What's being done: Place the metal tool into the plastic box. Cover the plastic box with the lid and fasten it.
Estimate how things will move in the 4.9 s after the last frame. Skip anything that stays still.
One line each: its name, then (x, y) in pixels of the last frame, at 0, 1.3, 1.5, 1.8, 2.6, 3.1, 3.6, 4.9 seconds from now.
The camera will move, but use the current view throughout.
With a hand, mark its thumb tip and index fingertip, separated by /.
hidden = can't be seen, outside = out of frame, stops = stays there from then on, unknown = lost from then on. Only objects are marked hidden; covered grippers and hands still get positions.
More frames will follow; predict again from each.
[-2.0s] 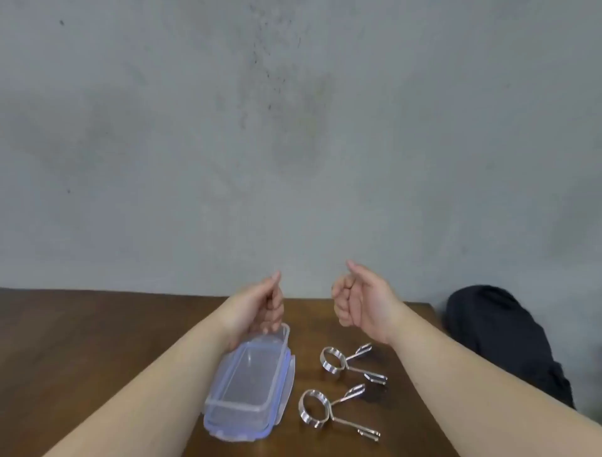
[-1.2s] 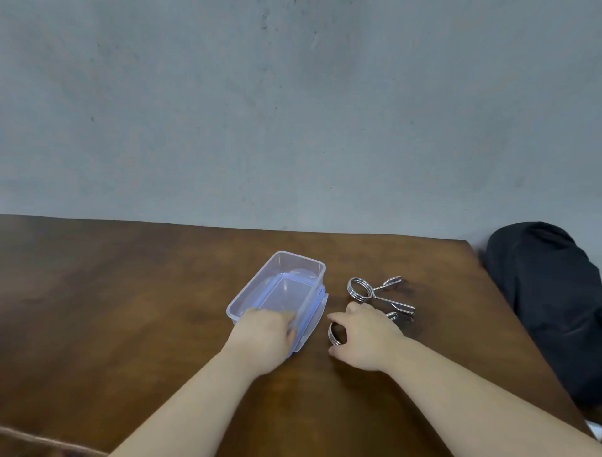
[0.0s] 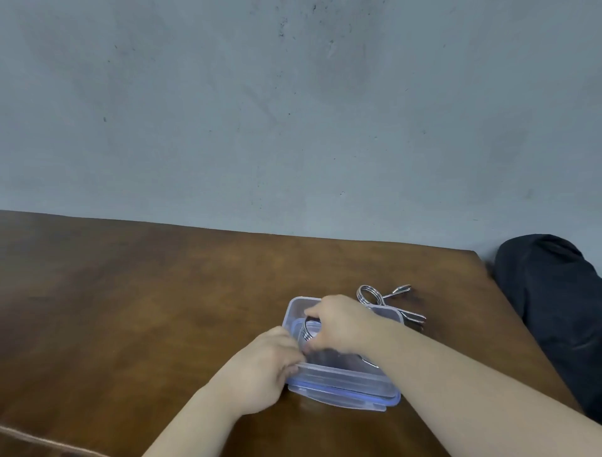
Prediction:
clear plastic box: (342, 345) (349, 337) (352, 336) (363, 326) (360, 328) (359, 328) (362, 317) (374, 329)
clear lid with blue rim: (342, 367) (359, 336) (359, 336) (359, 336) (359, 336) (359, 336) (359, 336) (360, 330)
metal spring clamp: (329, 336) (356, 322) stops
metal spring clamp: (386, 302) (384, 298) (396, 284) (375, 255) (361, 325) (359, 324) (375, 320) (375, 320)
left hand: (293, 362)/(294, 380) (317, 381)/(317, 313) (329, 378)/(324, 320) (339, 366)/(330, 313) (337, 365)/(330, 315) (340, 369)/(333, 311) (338, 379)/(316, 310) (303, 270)/(310, 287)
right hand: (304, 349)/(311, 326) (371, 306)/(364, 295) (372, 286)/(377, 275) (345, 263)/(351, 247) (338, 333)/(343, 312) (346, 314)/(359, 321) (360, 343)/(385, 350) (434, 275)/(409, 294)

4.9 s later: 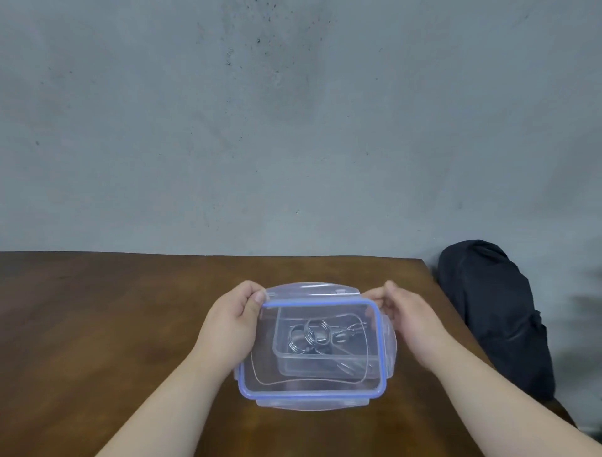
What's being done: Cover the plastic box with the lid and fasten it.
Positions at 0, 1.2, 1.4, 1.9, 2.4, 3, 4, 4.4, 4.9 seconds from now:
clear lid with blue rim: (313, 348) (331, 326) stops
left hand: (256, 292)/(263, 309) (279, 311)/(284, 313) (274, 315)/(283, 317) (279, 317)/(288, 308) (285, 324)/(289, 293) (309, 377)/(316, 299) (326, 364)/(307, 293) (273, 251)/(305, 275) (276, 112)/(287, 175)
right hand: (381, 286)/(359, 306) (372, 299)/(373, 310) (372, 299)/(372, 308) (371, 300)/(367, 307) (367, 312)/(357, 294) (359, 376)/(340, 299) (349, 369)/(344, 302) (394, 261)/(364, 281) (446, 108)/(428, 173)

